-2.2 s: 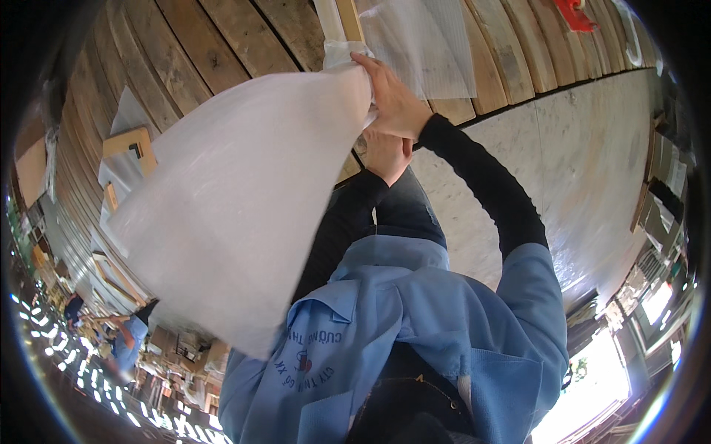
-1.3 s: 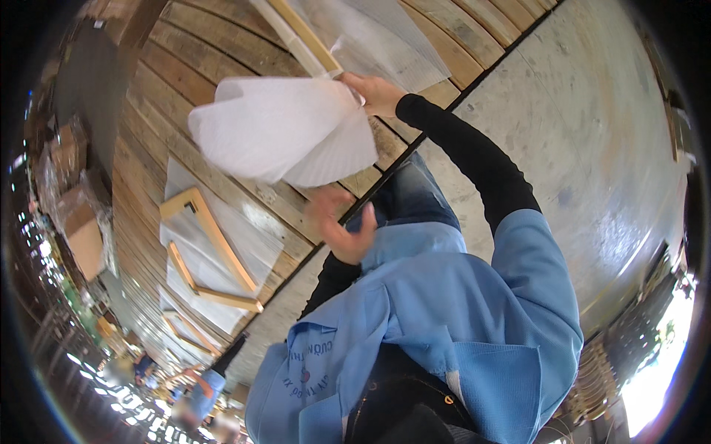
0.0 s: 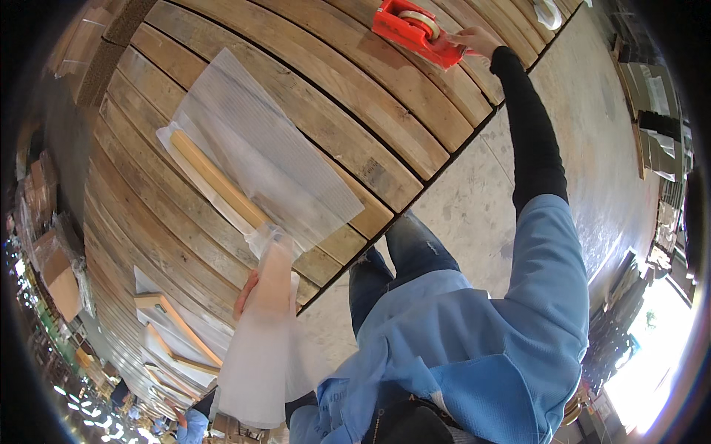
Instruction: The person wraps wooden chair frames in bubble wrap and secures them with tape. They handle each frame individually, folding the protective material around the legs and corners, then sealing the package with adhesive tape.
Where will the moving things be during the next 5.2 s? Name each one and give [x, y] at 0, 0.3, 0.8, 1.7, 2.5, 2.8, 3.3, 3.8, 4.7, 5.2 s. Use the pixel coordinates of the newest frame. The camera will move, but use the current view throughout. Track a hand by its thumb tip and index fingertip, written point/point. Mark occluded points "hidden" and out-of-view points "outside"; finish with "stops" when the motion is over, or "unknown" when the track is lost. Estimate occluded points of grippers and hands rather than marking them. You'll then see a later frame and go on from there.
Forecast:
L-shaped wooden chair frame: [264, 228] [268, 227] [265, 233] [266, 248] [268, 227] [254, 244] [245, 249] [238, 214] [164, 291] [155, 340]
white foam wrap sheet: [261, 333] [256, 339] [251, 351] [231, 355] [244, 283] [240, 288] [219, 308] [219, 308] hidden hidden
white foam wrap sheet: [267, 155] [267, 155] [267, 155] [267, 155] [297, 191] [283, 202] [223, 197] [225, 206] [175, 272] [161, 290]
left hand: [263, 295]/[262, 273] [230, 305]/[246, 285] [227, 292]/[246, 276] [276, 310]/[228, 296] [235, 294]/[247, 288] [241, 306]/[243, 306] [239, 245]/[225, 240] [251, 196]/[228, 214] [170, 308]/[162, 290] [140, 352]/[138, 316]
right hand: [446, 34]/[451, 41] [479, 49]/[478, 54] [329, 277]/[325, 271] [264, 273]/[232, 231] [324, 183]/[334, 168] [290, 200]/[299, 191] [226, 277]/[223, 266] [244, 322]/[236, 311] [188, 256]/[174, 242] [185, 293]/[180, 286]

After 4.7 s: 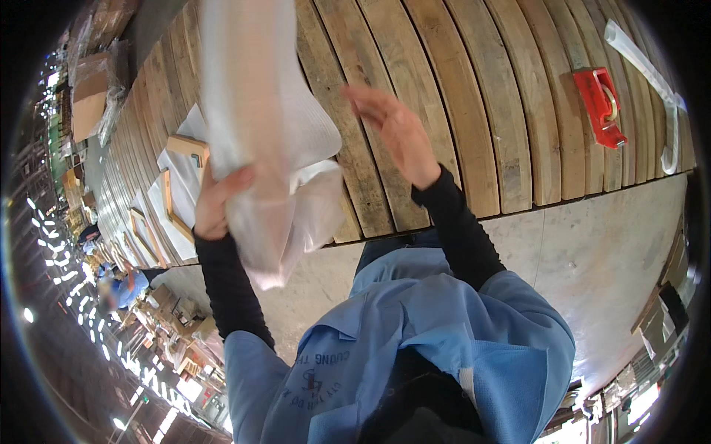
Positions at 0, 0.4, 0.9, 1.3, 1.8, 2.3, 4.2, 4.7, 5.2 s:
L-shaped wooden chair frame: [256, 144] [220, 197] [244, 144] [330, 182] [337, 209] [359, 165] [401, 84] [429, 77] [437, 76]
white foam wrap sheet: hidden hidden [338, 69] [337, 66] [343, 77] [349, 90] [308, 104] [392, 119] [396, 116]
white foam wrap sheet: [267, 133] [251, 169] [178, 120] [268, 177] [348, 243] [321, 217] [320, 19] [348, 20] [361, 18]
left hand: [255, 168]/[248, 143] [193, 204]/[209, 157] [339, 153]/[281, 143] [389, 170]/[375, 147] [409, 296]/[409, 229] [407, 403]/[425, 391] [433, 111]/[417, 73] [457, 99]/[428, 66] [452, 100]/[428, 78]
right hand: [377, 129]/[330, 101] [361, 165]/[324, 151] [360, 197]/[346, 174] [394, 161]/[402, 141] [404, 157]/[410, 143] [415, 150]/[425, 139] [464, 172]/[492, 152] [612, 112]/[610, 112] [610, 146]/[609, 149]

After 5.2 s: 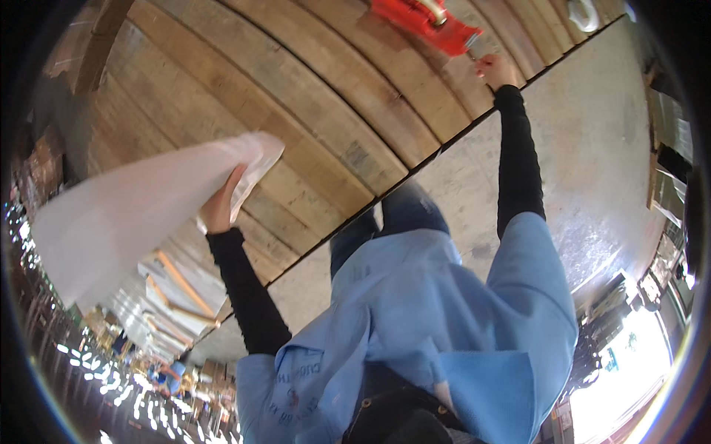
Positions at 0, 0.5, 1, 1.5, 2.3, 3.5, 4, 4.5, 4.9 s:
L-shaped wooden chair frame: [217, 166] [197, 159] [196, 153] [224, 297] [269, 298] [271, 233] [280, 239] [275, 244] [276, 249]
white foam wrap sheet: [247, 183] [231, 205] [229, 202] [233, 227] [344, 248] [360, 210] [358, 201] [347, 217] [347, 217]
white foam wrap sheet: [133, 211] [116, 176] [115, 155] [195, 324] [245, 288] [254, 236] [260, 243] [254, 250] [258, 255]
left hand: [233, 178]/[217, 168] [227, 161]/[200, 149] [221, 158]/[194, 144] [171, 359]/[128, 326] [215, 273]/[201, 262] [214, 267]/[227, 251] [265, 268]/[254, 223] [265, 272]/[250, 241] [266, 275]/[249, 249]
right hand: [469, 55]/[473, 58] [236, 159]/[233, 169] [244, 188]/[260, 166] [250, 203]/[219, 205] [285, 242]/[279, 236] [256, 259]/[249, 203] [297, 237]/[291, 199] [465, 15]/[472, 17] [485, 35]/[496, 37]

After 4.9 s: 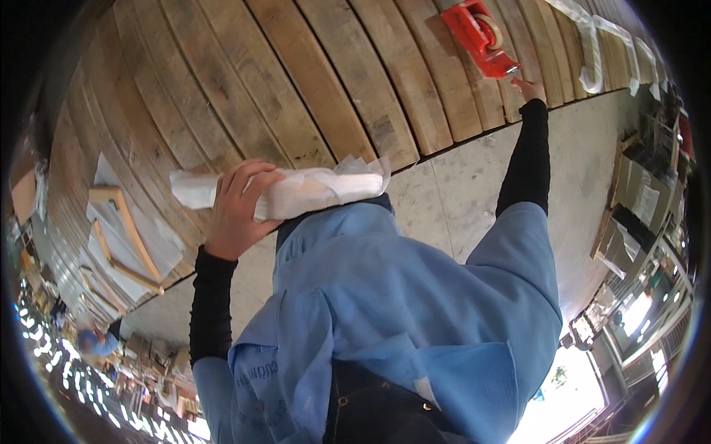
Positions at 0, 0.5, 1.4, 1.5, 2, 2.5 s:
L-shaped wooden chair frame: [289, 191] [282, 202] [293, 183] [293, 168] [286, 92] [262, 108]
white foam wrap sheet: [361, 183] [356, 192] [359, 187] [359, 183] [345, 145] [337, 151]
white foam wrap sheet: [267, 192] [249, 203] [232, 199] [224, 188] [210, 139] [209, 150]
red tape dispenser: [480, 39] [480, 39] [480, 39] [480, 39] [483, 36] [404, 95]
left hand: [277, 214]/[281, 175] [277, 226]/[282, 192] [287, 209]/[302, 173] [289, 196]/[307, 157] [290, 42]/[248, 13] [296, 267]/[296, 269]
right hand: [515, 78]/[521, 83] [352, 146]/[341, 150] [442, 126]/[439, 127] [461, 106]/[459, 105] [482, 65]/[516, 62] [429, 112]/[461, 100]

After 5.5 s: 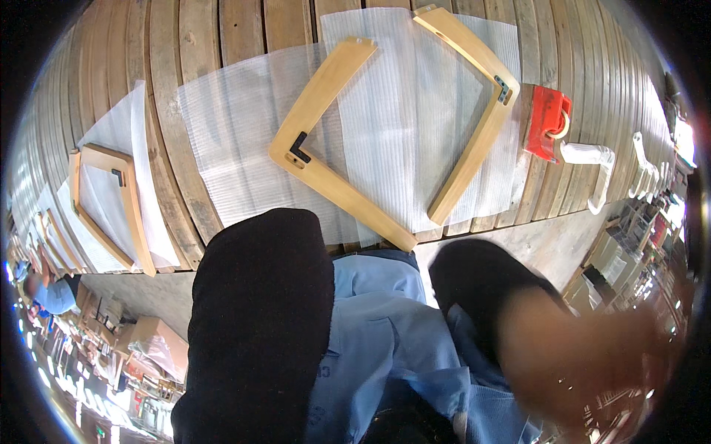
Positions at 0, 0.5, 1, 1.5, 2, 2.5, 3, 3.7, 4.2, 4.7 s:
L-shaped wooden chair frame: [291, 155] [294, 160] [443, 132] [566, 146] [563, 97] [539, 31] [548, 36] stops
L-shaped wooden chair frame: [503, 87] [503, 87] [503, 87] [503, 87] [503, 87] [503, 87] [506, 89] [562, 101] [333, 211] [419, 232]
right hand: [546, 224]/[602, 123] [339, 209]/[347, 185] [445, 245]/[466, 207] [508, 223]/[536, 214] [516, 176]/[521, 158] [507, 78]/[526, 80] [487, 92]/[522, 87] [544, 139]/[553, 135] [417, 297]/[411, 246] [491, 179]/[478, 171]

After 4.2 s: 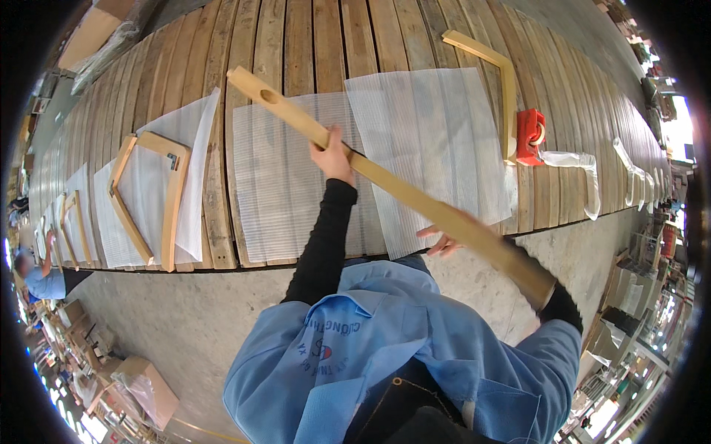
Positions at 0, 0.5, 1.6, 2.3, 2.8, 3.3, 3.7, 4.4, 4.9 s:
L-shaped wooden chair frame: [361, 164] [423, 175] [477, 233] [430, 203] [415, 193] [397, 149] [394, 138] stops
white foam wrap sheet: [291, 183] [291, 183] [359, 163] [318, 158] [322, 150] [320, 177] [328, 156] [327, 167] [330, 184]
left hand: [338, 129]/[325, 126] [303, 159]/[295, 153] [327, 144]/[331, 137] [346, 196]/[343, 167] [347, 212]/[350, 166] [355, 237]/[354, 192] [332, 115]/[329, 102] [326, 121]/[328, 117] [328, 183]/[335, 167]
right hand: [432, 226]/[421, 198] [467, 131]/[459, 136] [561, 212]/[540, 192] [494, 142]/[480, 149] [445, 122]/[439, 130] [388, 89]/[396, 99] [379, 101]/[404, 94] [385, 107]/[382, 101] [384, 154]/[383, 149]

